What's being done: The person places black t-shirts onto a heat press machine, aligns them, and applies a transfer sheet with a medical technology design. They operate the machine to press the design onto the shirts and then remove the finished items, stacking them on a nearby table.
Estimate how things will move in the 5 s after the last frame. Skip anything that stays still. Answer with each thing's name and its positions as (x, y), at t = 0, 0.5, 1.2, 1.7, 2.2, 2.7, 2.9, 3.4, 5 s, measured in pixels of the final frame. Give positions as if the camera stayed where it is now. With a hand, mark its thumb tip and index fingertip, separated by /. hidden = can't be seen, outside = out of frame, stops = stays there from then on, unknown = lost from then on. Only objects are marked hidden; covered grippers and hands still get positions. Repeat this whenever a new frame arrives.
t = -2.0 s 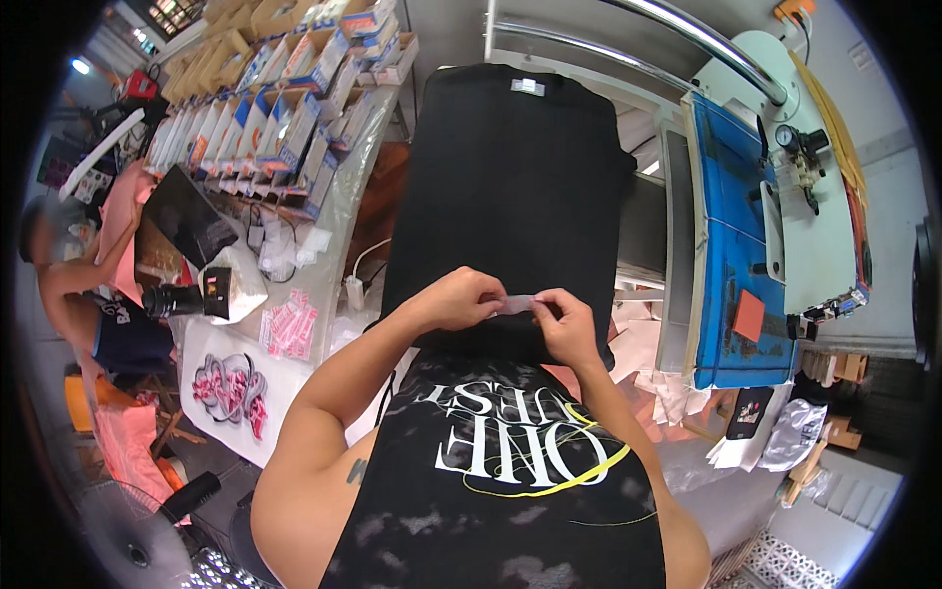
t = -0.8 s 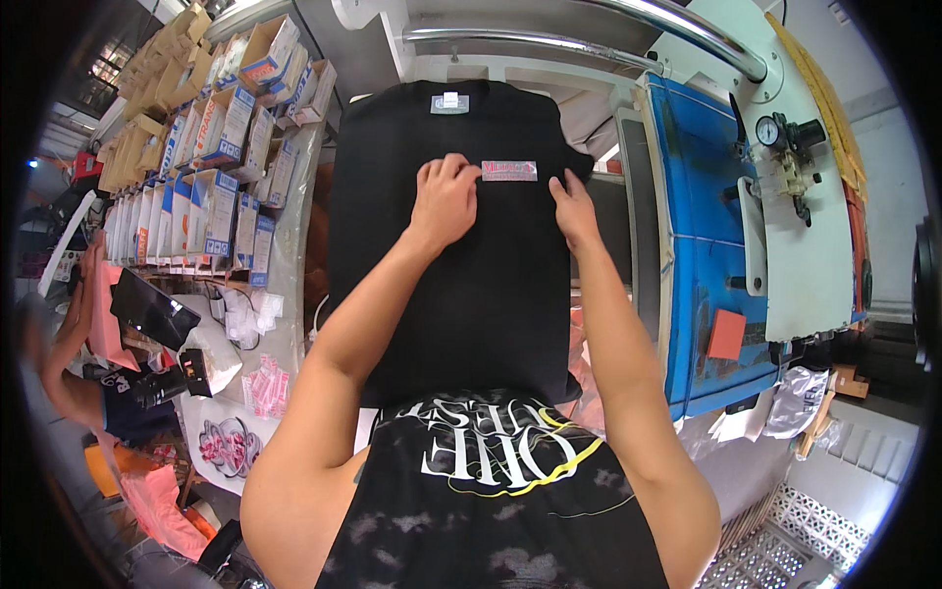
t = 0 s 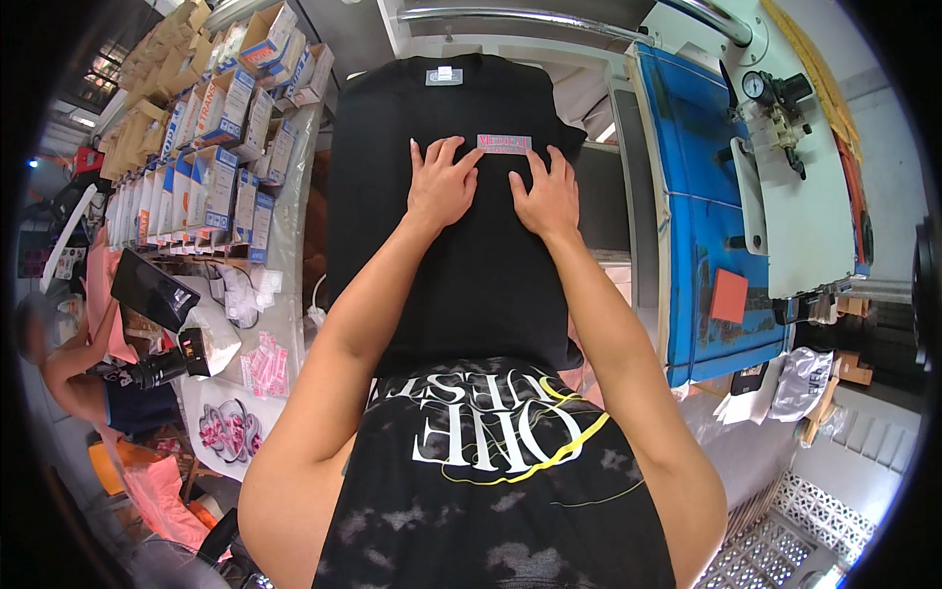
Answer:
blue heat press head with control box: (743, 206) (743, 206) (743, 206) (743, 206) (743, 206) (735, 204) (729, 202) (633, 225) (485, 588)
left hand: (472, 170)/(480, 149) (472, 171)/(480, 149) (471, 166)/(479, 145) (474, 154)/(476, 135) (469, 162)/(473, 144) (442, 186)/(447, 177) (328, 264)/(330, 252) (362, 406)/(364, 401) (509, 577)/(505, 579)
right hand: (516, 176)/(534, 151) (515, 175)/(534, 150) (514, 171)/(532, 146) (522, 160)/(543, 139) (801, 303)/(807, 300) (763, 280)/(777, 281) (754, 283)/(767, 282) (650, 304)/(726, 291) outside

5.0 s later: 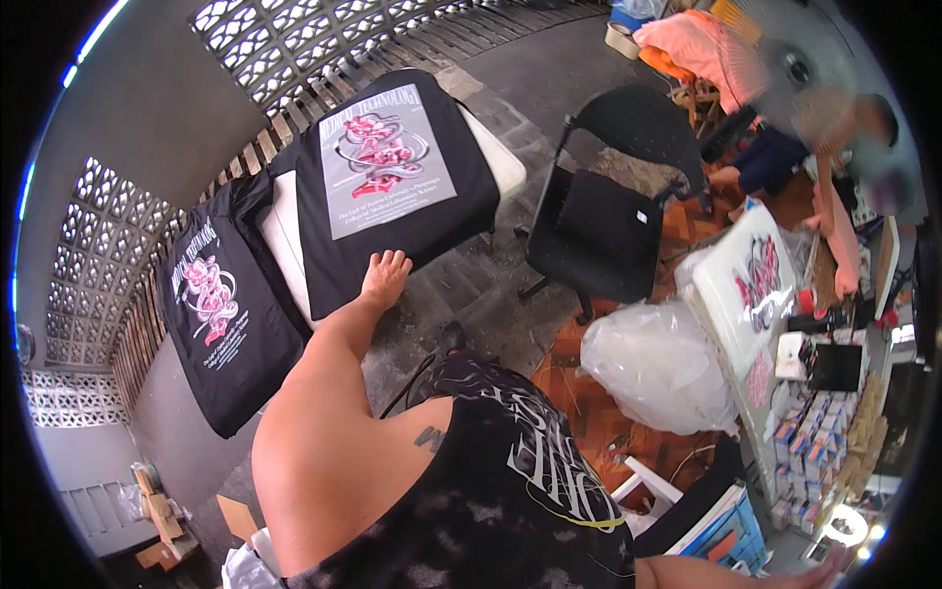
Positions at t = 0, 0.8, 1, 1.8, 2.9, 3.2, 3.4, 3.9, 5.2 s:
black t-shirt with medical technology print: (389, 177) (378, 164) (382, 169) (378, 152) (377, 158) (378, 157) (388, 165) (349, 43) (389, 126)
large translucent transfer film: (386, 159) (371, 153) (374, 159) (374, 142) (372, 147) (374, 148) (386, 152) hidden (382, 105)
left hand: (407, 276)/(408, 269) (396, 253)/(388, 240) (384, 274)/(382, 256) (428, 222)/(427, 219) (430, 228)/(427, 222) (354, 243)/(357, 238) (300, 286)/(307, 285) (175, 57)/(172, 40) (305, 263)/(310, 236)
right hand: (823, 543)/(844, 525) (465, 199)/(455, 183) (484, 226)/(479, 219) (438, 220)/(438, 209) (448, 233)/(470, 223) (477, 205)/(494, 206) (511, 211)/(516, 201) outside (538, 159)/(527, 137)

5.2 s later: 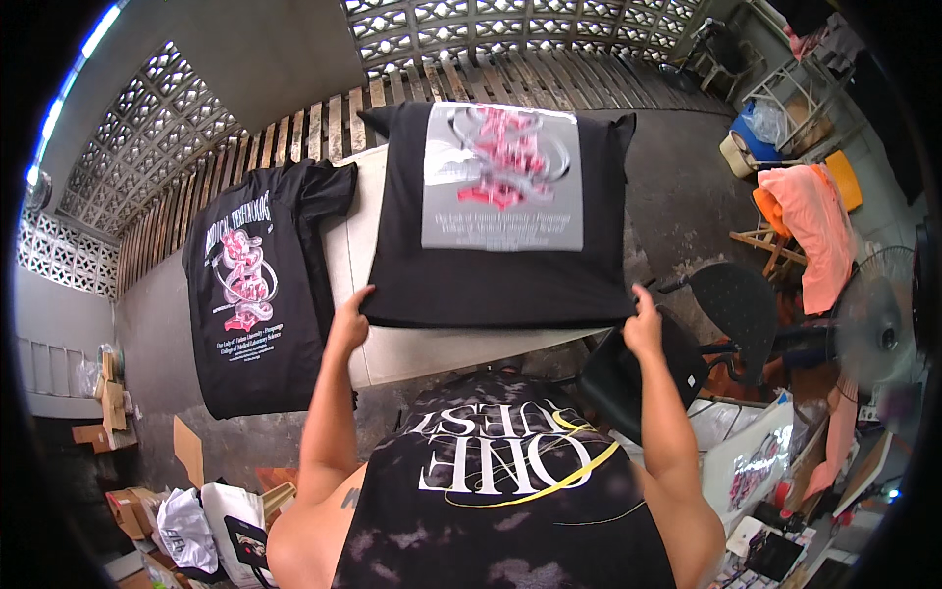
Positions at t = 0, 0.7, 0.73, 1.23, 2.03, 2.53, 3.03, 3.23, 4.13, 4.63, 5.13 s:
black t-shirt with medical technology print: (500, 206) (501, 201) (497, 211) (490, 165) (480, 231) (466, 250) stops
large translucent transfer film: (502, 177) (511, 168) (505, 183) (504, 129) (494, 203) (486, 229) (477, 234) (475, 233) (484, 230) (489, 228) (494, 226)
left hand: (356, 316)/(370, 287) (341, 305)/(345, 280) (349, 315)/(354, 298) (297, 195)/(313, 157) (497, 293)/(489, 262) (423, 303)/(420, 278) (435, 331)/(408, 306) stops
right hand: (633, 311)/(632, 280) (626, 309)/(622, 313) (619, 318)/(613, 322) (700, 231)/(694, 192) (505, 276)/(512, 245) (453, 333)/(449, 297) (455, 336)/(441, 325) (449, 331)/(435, 323) (454, 262)/(449, 256) (478, 216)/(475, 209) (511, 192)/(509, 185)

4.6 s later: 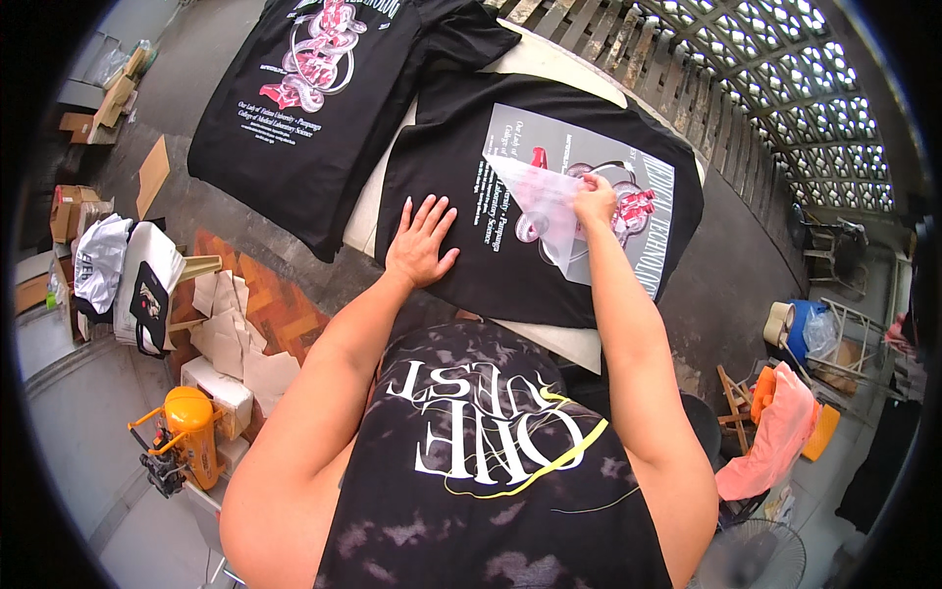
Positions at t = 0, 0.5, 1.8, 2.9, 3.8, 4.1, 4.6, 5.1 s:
large translucent transfer film: (577, 199) (580, 198) (612, 196) (693, 228) (479, 555) (414, 549) (468, 528) (470, 489)
right hand: (581, 185)/(584, 176) (624, 193)/(628, 185) (685, 205)/(689, 202) (771, 281)/(779, 284) (421, 539)/(416, 541) (367, 518)/(371, 522) (473, 525)/(475, 522) (505, 479)/(504, 473)

